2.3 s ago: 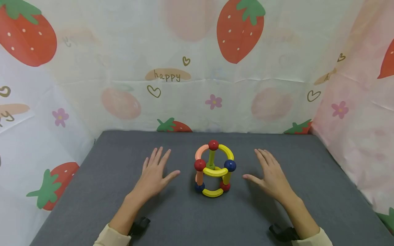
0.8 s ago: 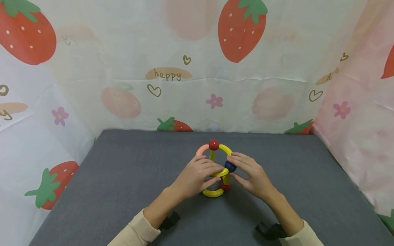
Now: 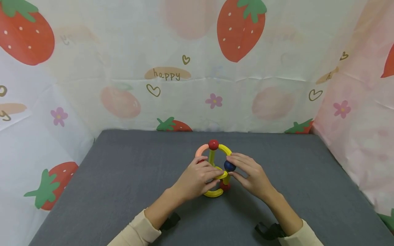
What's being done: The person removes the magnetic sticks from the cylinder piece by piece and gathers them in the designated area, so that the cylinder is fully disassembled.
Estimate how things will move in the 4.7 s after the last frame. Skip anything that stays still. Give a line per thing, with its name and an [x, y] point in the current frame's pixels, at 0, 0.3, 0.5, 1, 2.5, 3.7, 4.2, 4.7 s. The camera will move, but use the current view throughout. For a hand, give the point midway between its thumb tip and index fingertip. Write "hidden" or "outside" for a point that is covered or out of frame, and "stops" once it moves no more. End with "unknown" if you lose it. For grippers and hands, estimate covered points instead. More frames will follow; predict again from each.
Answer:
yellow curved magnetic stick: [217, 176] [217, 176] [217, 176] hidden [204, 179] stops
left hand: [218, 174] [217, 174] [217, 175] [216, 173] [199, 163] stops
right hand: [225, 164] [224, 164] [224, 165] [222, 164] [222, 164] [207, 173] [199, 172] [200, 174]

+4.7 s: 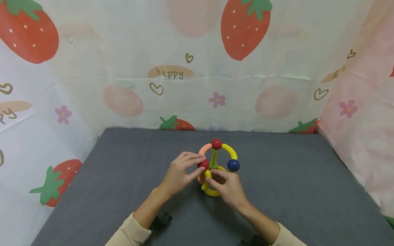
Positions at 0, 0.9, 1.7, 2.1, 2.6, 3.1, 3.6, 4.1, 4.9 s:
yellow curved magnetic stick: [207, 180] [216, 182] [251, 149] [255, 142] [257, 141] [263, 146] [262, 154] [265, 156] [265, 156]
right hand: [202, 173] [211, 177] [245, 147] [250, 141] [250, 141] [256, 146] [255, 152] [248, 152] [229, 166]

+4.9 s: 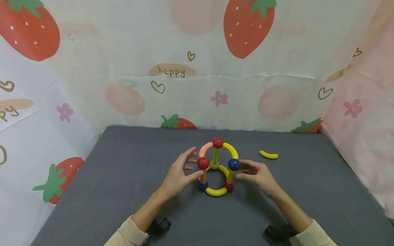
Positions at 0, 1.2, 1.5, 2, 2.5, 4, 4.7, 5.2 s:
pink curved magnetic stick: [204, 148] [203, 156] [204, 159] [204, 161] stops
red magnetic ball: [203, 163] [211, 169] [216, 171] stops
pink straight magnetic stick: [203, 177] [210, 182] [215, 184] stops
left hand: [198, 158] [209, 176] [213, 177] [216, 179] [211, 175] [204, 158] [203, 159] [202, 160]
right hand: [231, 166] [226, 166] [225, 161] [223, 158] [228, 157] [213, 167] stops

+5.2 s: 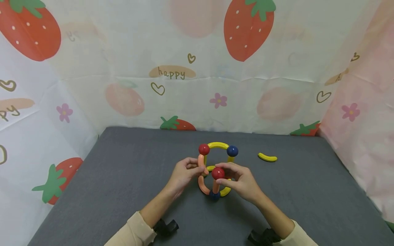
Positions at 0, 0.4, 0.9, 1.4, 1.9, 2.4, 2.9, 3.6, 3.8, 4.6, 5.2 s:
red magnetic ball: [218, 174] [218, 174] [218, 174] [218, 174] [218, 174] [218, 175] [218, 175] [226, 160] [239, 151] [248, 147] [242, 149]
left hand: [201, 162] [199, 160] [199, 159] [198, 165] [209, 177] [215, 176] stops
right hand: [213, 170] [213, 170] [213, 171] [213, 170] [213, 170] [213, 169] [212, 170] [223, 157] [234, 148] [242, 144] [234, 147]

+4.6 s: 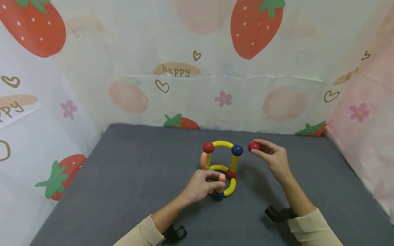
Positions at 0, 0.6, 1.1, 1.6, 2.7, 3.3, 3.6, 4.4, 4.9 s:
red magnetic ball: [254, 147] [247, 149] [240, 143] [232, 141] stops
left hand: [221, 177] [221, 176] [220, 176] [221, 176] [221, 175] [221, 178] [221, 178] [216, 178] [215, 185]
right hand: [247, 144] [238, 146] [234, 141] [235, 141] [240, 150] [235, 164] [226, 170] [217, 173] [216, 176]

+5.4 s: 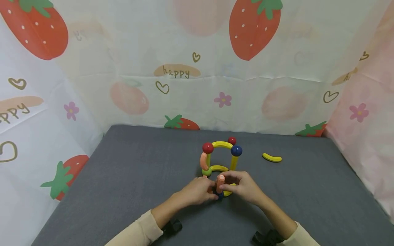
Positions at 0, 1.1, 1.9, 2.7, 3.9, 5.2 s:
pink straight magnetic stick: [220, 184] [222, 183] [233, 174] [263, 166] [280, 169] [277, 169]
right hand: [215, 178] [217, 173] [227, 168] [252, 161] [268, 166] [231, 140]

